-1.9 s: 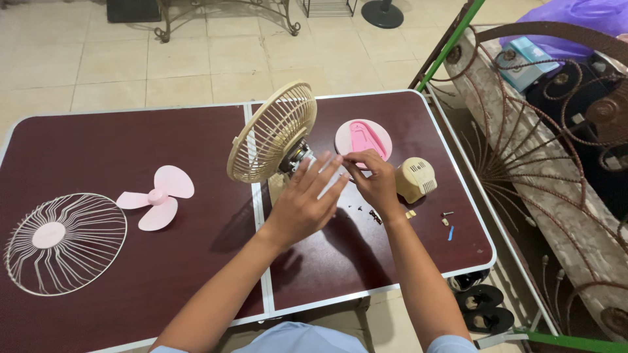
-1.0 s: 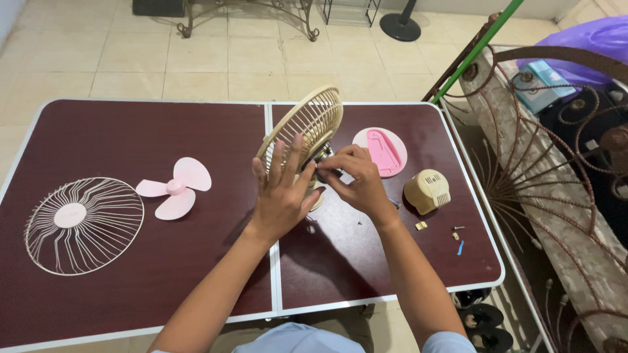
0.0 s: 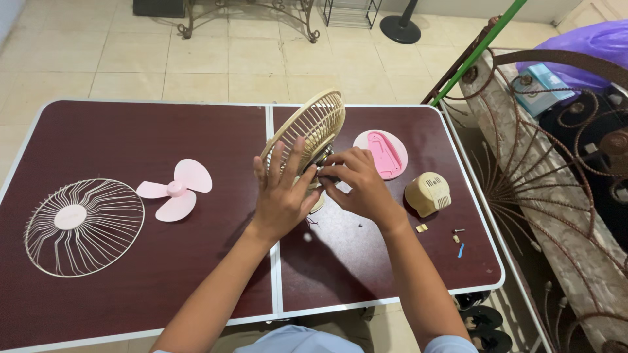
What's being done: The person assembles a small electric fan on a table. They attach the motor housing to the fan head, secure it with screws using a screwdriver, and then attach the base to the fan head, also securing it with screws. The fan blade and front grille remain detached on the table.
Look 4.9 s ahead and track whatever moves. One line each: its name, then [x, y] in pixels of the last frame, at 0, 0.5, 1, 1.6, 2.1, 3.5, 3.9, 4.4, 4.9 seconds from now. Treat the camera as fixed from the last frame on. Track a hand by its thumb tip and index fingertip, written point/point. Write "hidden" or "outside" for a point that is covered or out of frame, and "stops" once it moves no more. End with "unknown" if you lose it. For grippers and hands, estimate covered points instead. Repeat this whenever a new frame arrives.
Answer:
blue-handled screwdriver: [397, 193] [397, 193] [397, 193] [397, 193] hidden [409, 189] [404, 165] [404, 147] [386, 153]
left hand: [320, 190]/[316, 165] [320, 187]/[315, 164] [332, 193]/[323, 164] [377, 214]/[379, 168] [383, 211]/[394, 173] [372, 208]/[383, 178] [373, 210]/[386, 184] [356, 193]/[366, 174] [328, 183]/[313, 157]
right hand: [325, 185]/[322, 174] [323, 184]/[323, 167] [332, 188]/[341, 159] [365, 184]/[370, 156] [386, 189]/[390, 173] [383, 190]/[384, 182] [388, 171]/[394, 160] [393, 150]/[412, 131] [374, 151]/[394, 128]

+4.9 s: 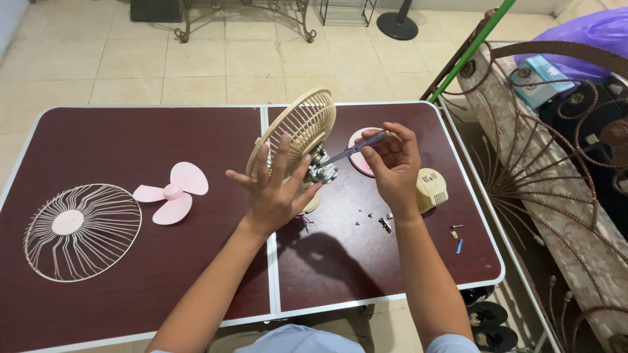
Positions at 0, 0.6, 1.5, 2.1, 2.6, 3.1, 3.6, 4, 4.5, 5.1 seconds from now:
blue-handled screwdriver: [355, 148] [335, 152] [306, 152] [303, 152] [299, 151] [295, 146] [300, 146] [296, 148] [288, 150] [289, 149]
left hand: [321, 183]/[305, 157] [317, 186]/[308, 164] [316, 187]/[309, 166] [317, 188]/[311, 162] [316, 187]/[311, 163] [317, 188]/[310, 163] [315, 187]/[309, 170] stops
right hand: [366, 149]/[384, 125] [352, 152]/[365, 124] [320, 161]/[325, 130] [325, 154]/[326, 140] [320, 154]/[324, 139] [320, 152]/[321, 139] [321, 152]/[320, 140] [309, 154]/[320, 141] [311, 151]/[320, 142] [310, 151]/[313, 140]

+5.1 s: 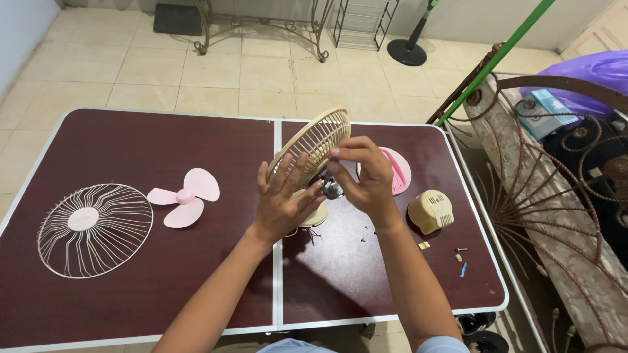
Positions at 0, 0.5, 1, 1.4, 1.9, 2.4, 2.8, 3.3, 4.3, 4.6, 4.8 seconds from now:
blue-handled screwdriver: [332, 163] [333, 161] [334, 160] [332, 163] [333, 162] [330, 164] [330, 165] [326, 165] [338, 156] [346, 155] [364, 157]
right hand: [329, 163]/[332, 152] [324, 164]/[335, 151] [329, 161]/[338, 148] [330, 163]/[336, 150] [331, 162]/[339, 150] [329, 163]/[339, 153] [334, 160]/[338, 150] [327, 161]/[329, 146] [334, 156]/[344, 138] [351, 152]/[359, 131] [378, 148]/[388, 134]

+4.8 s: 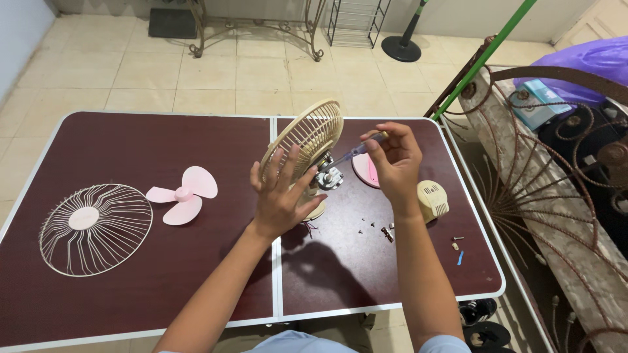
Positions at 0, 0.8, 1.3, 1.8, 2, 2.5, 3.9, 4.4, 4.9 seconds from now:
beige fan body with rear grille: [308, 152] [308, 152] [308, 152] [308, 152] [308, 152] [308, 152] [311, 162] [316, 167] [323, 171]
blue-handled screwdriver: [355, 151] [367, 162] [371, 181] [370, 192] stops
left hand: [326, 197]/[313, 169] [362, 230]/[362, 193] [357, 236]/[361, 203] [352, 236]/[352, 205] [353, 235]/[353, 204] [357, 232]/[358, 201] [294, 225]/[289, 193] [297, 223]/[300, 192] [302, 221]/[298, 198]
right hand: [368, 142]/[378, 128] [378, 175]/[385, 168] [381, 190]/[383, 183] [379, 198]/[381, 193] [380, 199]/[382, 195] [382, 201]/[382, 197] [302, 197]/[314, 192] [309, 199]/[319, 186] [326, 199]/[323, 180]

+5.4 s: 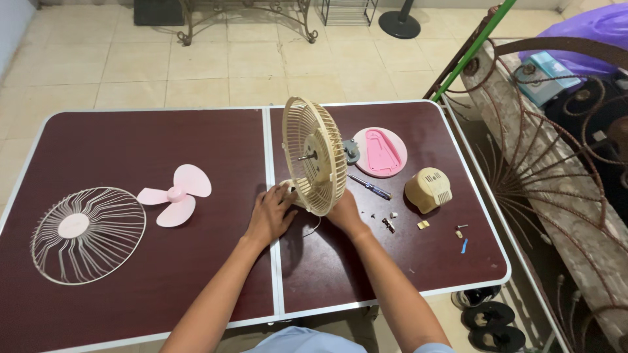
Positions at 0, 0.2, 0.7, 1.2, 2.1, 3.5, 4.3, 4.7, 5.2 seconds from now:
beige fan body with rear grille: [318, 166] [316, 166] [316, 162] [305, 151] [302, 147] [304, 157] [305, 154] [307, 152] [308, 147]
left hand: [294, 213]/[294, 192] [293, 207]/[296, 193] [305, 213]/[290, 185] [298, 194]/[306, 181] [296, 177]/[299, 163] [300, 171]/[304, 158] [312, 230]/[313, 182] [315, 212]/[319, 181] [322, 203]/[319, 171]
right hand: [314, 201]/[316, 188] [312, 199]/[317, 189] [319, 198]/[320, 188] [315, 192]/[325, 163] [310, 191]/[317, 156] [309, 189]/[315, 163] [322, 165]/[320, 160] [343, 149]/[330, 157] [365, 156]/[343, 160]

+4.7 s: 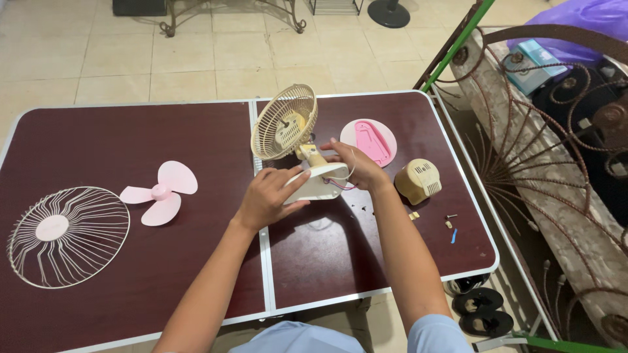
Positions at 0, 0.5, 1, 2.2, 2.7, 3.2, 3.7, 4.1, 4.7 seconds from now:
left hand: [306, 204]/[309, 172] [313, 195]/[309, 163] [313, 189]/[311, 155] stops
right hand: [333, 140]/[321, 149] [356, 146]/[334, 151] [339, 179]/[341, 165] [342, 171]/[355, 159] [329, 171]/[330, 162] [328, 169]/[329, 164] [325, 175]/[324, 168] [325, 175]/[329, 165] [329, 182]/[342, 163]

